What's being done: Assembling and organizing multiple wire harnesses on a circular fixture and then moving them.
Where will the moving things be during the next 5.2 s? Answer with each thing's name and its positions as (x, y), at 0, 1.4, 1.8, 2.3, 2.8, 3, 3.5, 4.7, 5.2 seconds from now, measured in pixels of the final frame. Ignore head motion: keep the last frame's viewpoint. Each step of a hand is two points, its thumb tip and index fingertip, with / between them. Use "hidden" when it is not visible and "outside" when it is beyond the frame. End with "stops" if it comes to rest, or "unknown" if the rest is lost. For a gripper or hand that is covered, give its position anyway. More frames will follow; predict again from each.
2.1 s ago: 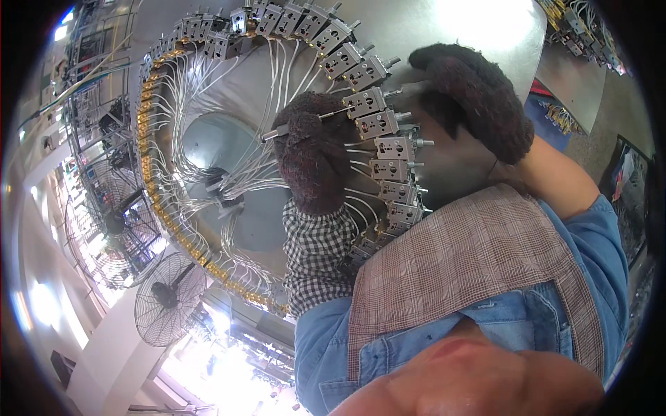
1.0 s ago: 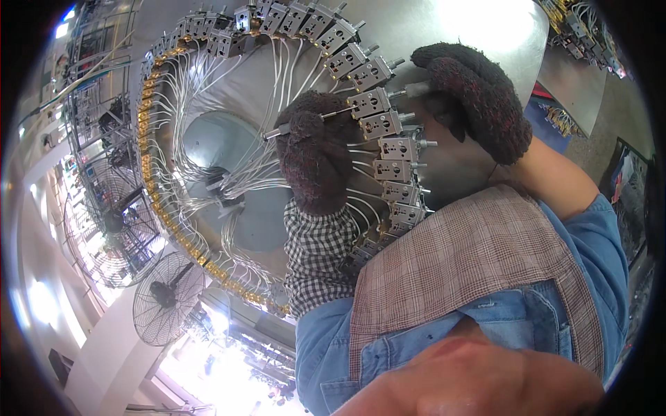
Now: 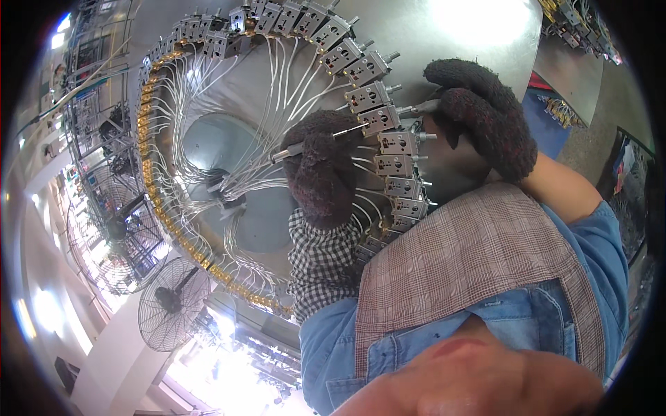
slim metal screwdriver with silver end cap: (313, 144) (314, 137) (315, 137) (314, 137) (314, 138) (313, 136) (313, 136) (334, 154) (340, 151)
gray-handled adjusting screwdriver: (432, 105) (432, 104) (432, 104) (432, 104) (440, 98) (438, 123) (422, 144) (468, 121) (458, 128)
left hand: (313, 141)/(321, 119) (326, 132)/(321, 114) (319, 133)/(323, 113) (333, 133)/(323, 113) (309, 137)/(315, 112) (312, 135)/(322, 113) (306, 137)/(322, 111) (328, 154)/(350, 134) (343, 161)/(364, 132)
right hand: (455, 94)/(433, 73) (462, 90)/(436, 70) (452, 90)/(430, 72) (452, 100)/(431, 75) (462, 93)/(441, 73) (457, 126)/(452, 91) (445, 159)/(422, 131) (496, 114)/(473, 82) (482, 132)/(467, 99)

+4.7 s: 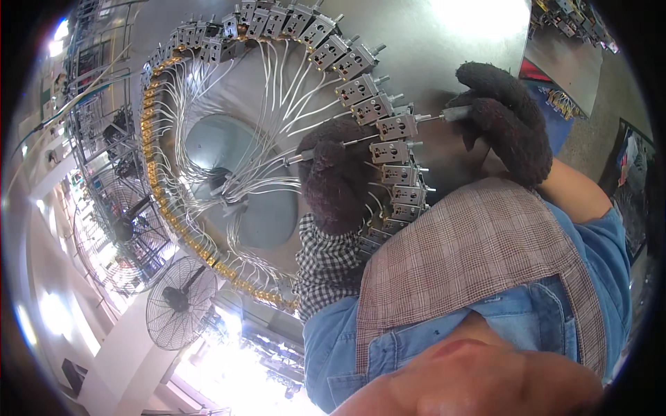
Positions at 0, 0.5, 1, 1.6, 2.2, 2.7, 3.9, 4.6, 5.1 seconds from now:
slim metal screwdriver with silver end cap: (327, 150) (330, 146) (331, 145) (328, 144) (327, 144) (329, 143) (327, 143) (320, 140) (301, 73)
gray-handled adjusting screwdriver: (458, 112) (446, 119) (446, 116) (448, 113) (446, 113) (441, 113) (438, 113) (423, 104) (388, 8)
circular fixture loaded with wired metal parts: (270, 162) (270, 162) (270, 162) (270, 162) (270, 162) (270, 162) (270, 162) (266, 162) (266, 146)
left hand: (321, 149)/(343, 130) (333, 156)/(354, 127) (326, 144)/(349, 124) (325, 136)/(353, 116) (306, 146)/(347, 127) (323, 141)/(331, 124) (323, 137)/(331, 127) (303, 143)/(334, 122) (286, 80)/(301, 49)
right hand: (485, 104)/(462, 74) (471, 122)/(453, 90) (472, 114)/(455, 81) (472, 107)/(454, 83) (466, 117)/(450, 83) (461, 112)/(444, 82) (461, 105)/(442, 82) (445, 89)/(417, 70) outside

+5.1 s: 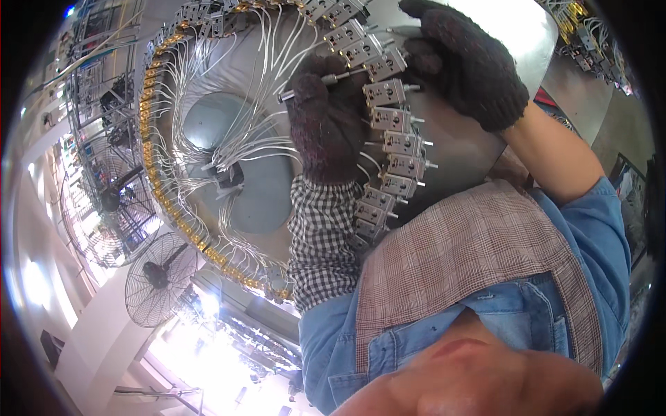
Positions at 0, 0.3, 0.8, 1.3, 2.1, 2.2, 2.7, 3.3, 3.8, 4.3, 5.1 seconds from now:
slim metal screwdriver with silver end cap: (317, 84) (307, 25) (304, 28) (315, 53) (313, 49) stops
gray-handled adjusting screwdriver: (413, 32) outside (436, 12) (438, 16) (435, 9) (436, 10) (437, 10) (437, 12) (438, 4) (436, 16) (431, 12)
circular fixture loaded with wired metal parts: (271, 145) (265, 119) stops
left hand: (303, 90)/(321, 59) (295, 21)/(315, 5) (294, 19)/(313, 7) (301, 51)/(313, 33) (297, 44)/(307, 25) (296, 43)/(308, 25) (298, 42)/(307, 25) (302, 41)/(307, 23) (303, 42)/(308, 21) (304, 40)/(308, 21) (296, 38)/(313, 28)
right hand: (447, 24)/(408, 11) outside (455, 23)/(449, 3) (462, 2)/outside (457, 4)/outside (444, 3)/outside outside outside (442, 1)/outside (460, 18)/outside outside

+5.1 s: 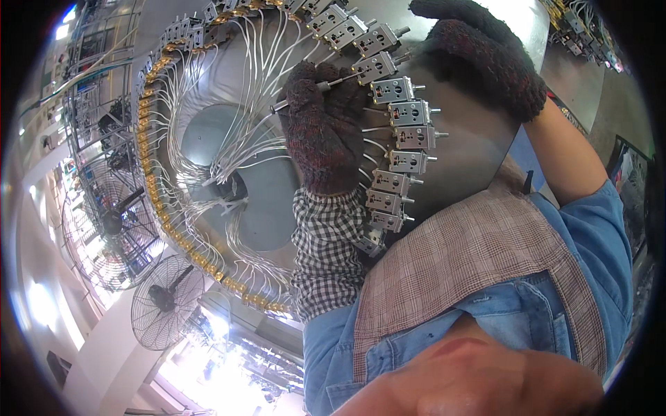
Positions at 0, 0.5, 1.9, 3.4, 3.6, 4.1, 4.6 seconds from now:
slim metal screwdriver with silver end cap: (311, 92) (318, 110) (320, 103) stops
gray-handled adjusting screwdriver: (425, 48) (463, 83) (442, 86) stops
left hand: (297, 83)/(312, 71) (307, 106)/(313, 81) (312, 100)/(320, 74) (314, 94)/(323, 72) (312, 100)/(323, 71) (310, 99)/(320, 70) (317, 91)/(326, 70)
right hand: (444, 34)/(424, 12) (487, 80)/(469, 60) (464, 77)/(450, 50) (467, 89)/(436, 68) (470, 78)/(443, 64) (467, 70)/(443, 57) (458, 80)/(438, 55)

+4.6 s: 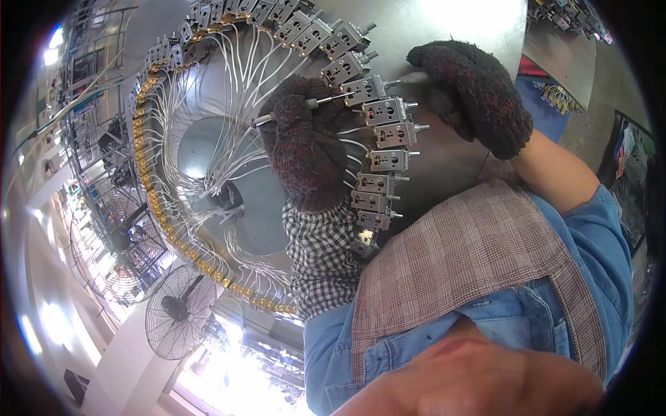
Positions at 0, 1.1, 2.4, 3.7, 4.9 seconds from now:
slim metal screwdriver with silver end cap: (299, 108) (294, 118) (322, 123) stops
gray-handled adjusting screwdriver: (418, 77) (458, 86) (441, 100) stops
left hand: (292, 102)/(301, 79) (278, 117)/(290, 89) (316, 117)/(333, 92) (317, 122)/(318, 93) (310, 120)/(319, 95)
right hand: (434, 73)/(413, 48) (485, 76)/(458, 57) (466, 90)/(443, 71) (463, 88)/(438, 80) (463, 85)/(440, 74)

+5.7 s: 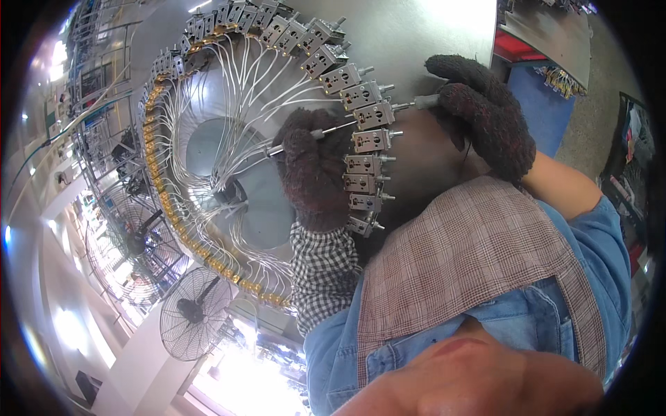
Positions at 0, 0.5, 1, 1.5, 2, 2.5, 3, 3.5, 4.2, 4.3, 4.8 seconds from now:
left hand: (297, 133)/(313, 120) (300, 126)/(320, 112) (303, 127)/(312, 104) (305, 130)/(317, 107) (308, 134)/(318, 111) (306, 135)/(316, 113) (306, 132)/(328, 119) (311, 134)/(329, 118) (314, 139)/(325, 113) stops
right hand: (450, 87)/(430, 69) (443, 92)/(422, 56) (442, 92)/(424, 73) (439, 105)/(425, 83) (444, 92)/(426, 80) (444, 89)/(423, 78) (439, 105)/(424, 74) (432, 110)/(422, 81) (447, 100)/(426, 76) (445, 99)/(425, 79) (439, 114)/(426, 80)

